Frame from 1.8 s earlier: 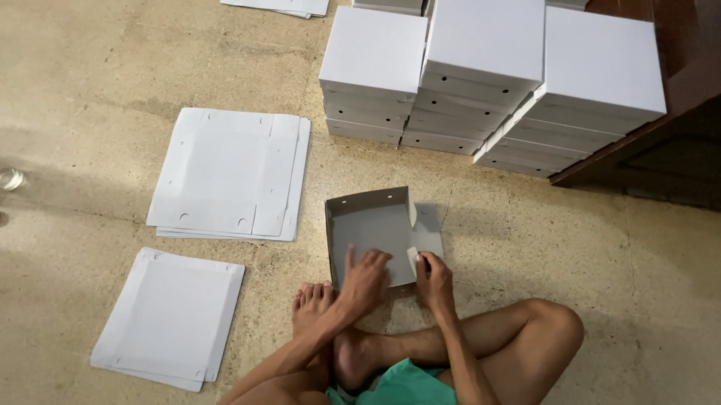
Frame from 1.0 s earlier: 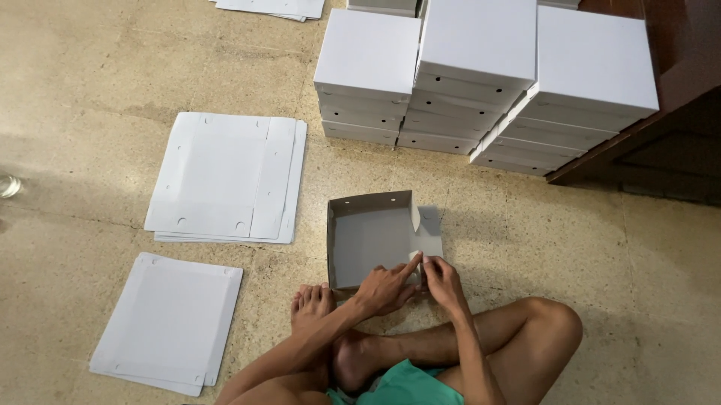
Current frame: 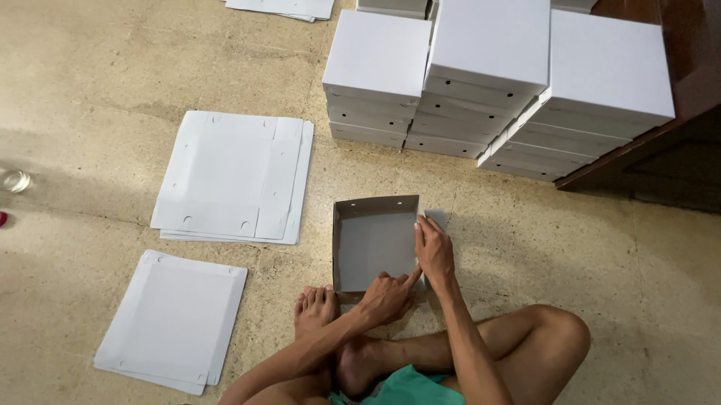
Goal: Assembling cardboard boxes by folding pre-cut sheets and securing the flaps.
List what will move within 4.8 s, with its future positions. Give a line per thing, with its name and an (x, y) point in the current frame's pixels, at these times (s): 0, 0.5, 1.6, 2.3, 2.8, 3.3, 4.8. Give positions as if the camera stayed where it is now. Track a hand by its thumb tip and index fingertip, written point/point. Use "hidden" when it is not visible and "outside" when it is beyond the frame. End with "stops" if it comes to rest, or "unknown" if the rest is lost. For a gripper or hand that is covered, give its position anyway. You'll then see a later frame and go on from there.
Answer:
left hand: (405, 296)/(419, 263) (406, 296)/(418, 266) (417, 287)/(424, 245) (417, 284)/(423, 243) (424, 277)/(423, 247) (428, 264)/(427, 243) (420, 258)/(423, 226)
right hand: (417, 224)/(418, 214) (414, 232)/(415, 228) (420, 223)/(419, 221) (420, 209)/(421, 200) (422, 209)/(424, 204) (420, 208)/(426, 204) (421, 258)/(425, 247)

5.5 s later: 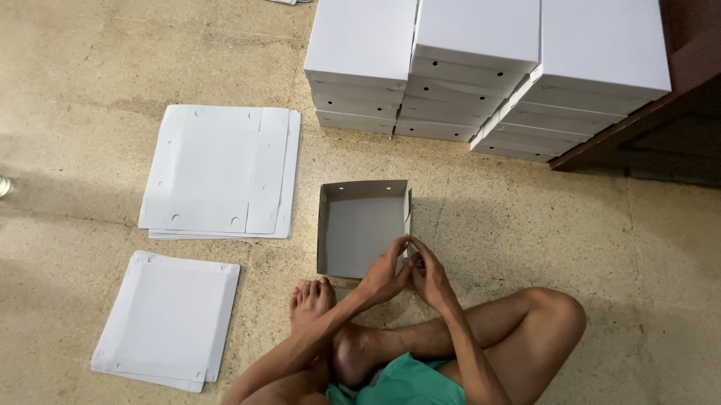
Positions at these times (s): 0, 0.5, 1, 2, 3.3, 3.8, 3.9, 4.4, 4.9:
open cardboard box with grey interior: (364, 230) (360, 229) (357, 226) (353, 220) (359, 233) (368, 240) stops
left hand: (408, 262)/(407, 238) (402, 275)/(407, 245) (396, 270)/(396, 263) (387, 265)/(393, 259) (399, 279)/(400, 271) (405, 288)/(396, 282) (409, 288)/(398, 283) (427, 229)/(416, 224) (419, 227)/(419, 226)
right hand: (411, 262)/(411, 237) (409, 257)/(411, 240) (406, 257)/(405, 257) (404, 253)/(400, 265) (401, 259)/(405, 274) (412, 254)/(414, 280) (426, 248)/(419, 272) (436, 229)/(429, 241) (434, 229)/(430, 244)

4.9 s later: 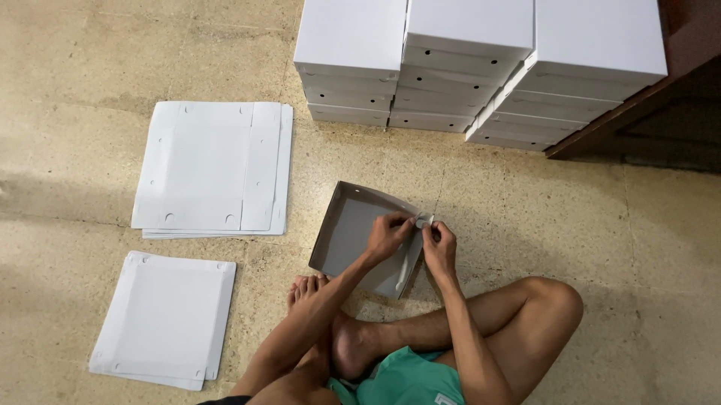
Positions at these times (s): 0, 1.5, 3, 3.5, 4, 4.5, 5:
open cardboard box with grey interior: (366, 239) (364, 238) (369, 214) (397, 195) (396, 191) stops
left hand: (413, 221)/(414, 221) (355, 203)/(338, 183) (333, 183)/(321, 164) (369, 244)/(340, 212) (355, 235)/(345, 206) (348, 232)/(349, 211) (348, 226)/(336, 206)
right hand: (428, 224)/(424, 238) (410, 222)/(411, 233) (409, 225)/(417, 235) (452, 251)/(456, 245) (415, 241)/(433, 222) (420, 236)/(431, 217) (424, 240)/(433, 226)

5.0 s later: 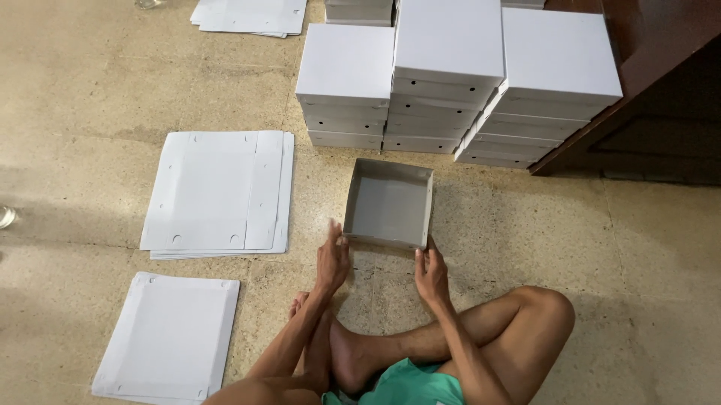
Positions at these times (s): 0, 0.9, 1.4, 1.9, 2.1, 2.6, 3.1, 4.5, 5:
open cardboard box with grey interior: (389, 205) (391, 222) (395, 220) (382, 212) (365, 212) (390, 222) (388, 217) (388, 223) (389, 223)
left hand: (346, 239)/(334, 221) (368, 260)/(349, 225) (362, 256)/(355, 228) (335, 231)/(315, 215) (339, 238)/(323, 215) (368, 262)/(349, 226) (363, 254)/(346, 226) stops
right hand: (418, 252)/(427, 239) (411, 269)/(430, 239) (421, 259)/(432, 238) (401, 271)/(409, 257) (401, 269)/(406, 267) (418, 260)/(431, 238) (422, 259)/(428, 249) (414, 258)/(427, 237) (413, 258)/(427, 236)

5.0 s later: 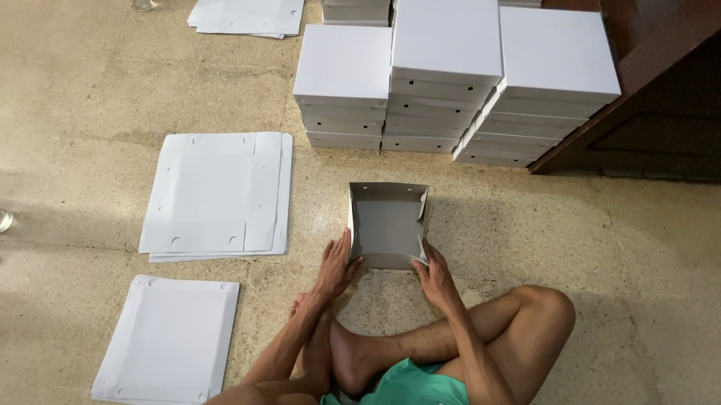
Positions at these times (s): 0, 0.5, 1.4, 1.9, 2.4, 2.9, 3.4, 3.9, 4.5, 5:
open cardboard box with grey interior: (388, 225) (287, 223) stops
left hand: (366, 258)/(349, 229) (342, 271)/(319, 247) (262, 216)/(271, 204) (274, 233)/(283, 219) (270, 231)/(277, 220) (190, 279)/(187, 269) (152, 398)/outside (160, 393)/(120, 403) (156, 399)/outside (156, 396)/outside
right hand: (412, 259)/(426, 237) (408, 271)/(434, 238) (256, 299)/(260, 292) (264, 292)/(265, 287) (260, 304)/(258, 298) (365, 286)/(373, 257) (387, 233)/(402, 230) unknown

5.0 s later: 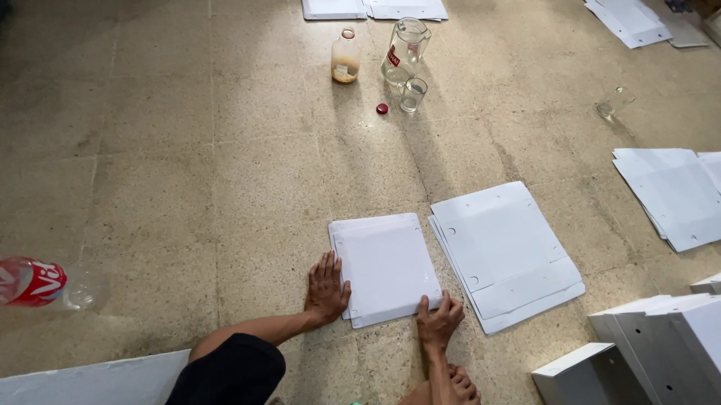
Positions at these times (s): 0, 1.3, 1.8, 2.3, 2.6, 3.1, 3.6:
small white pre-cut cardboard sheet: (386, 268) (386, 268) (386, 268) (386, 268) (386, 265) (386, 266) (410, 274)
left hand: (348, 284)/(337, 258) (348, 283)/(338, 256) (346, 280)/(339, 258) (347, 278)/(340, 257) (336, 270)/(337, 254) (334, 272)/(333, 253) (346, 278)/(341, 255)
right hand: (422, 298)/(444, 289) (425, 298)/(441, 294) (427, 297)/(440, 296) (432, 300)/(440, 294) (433, 300)/(448, 296) (428, 301)/(422, 295) (458, 312)/(447, 298)

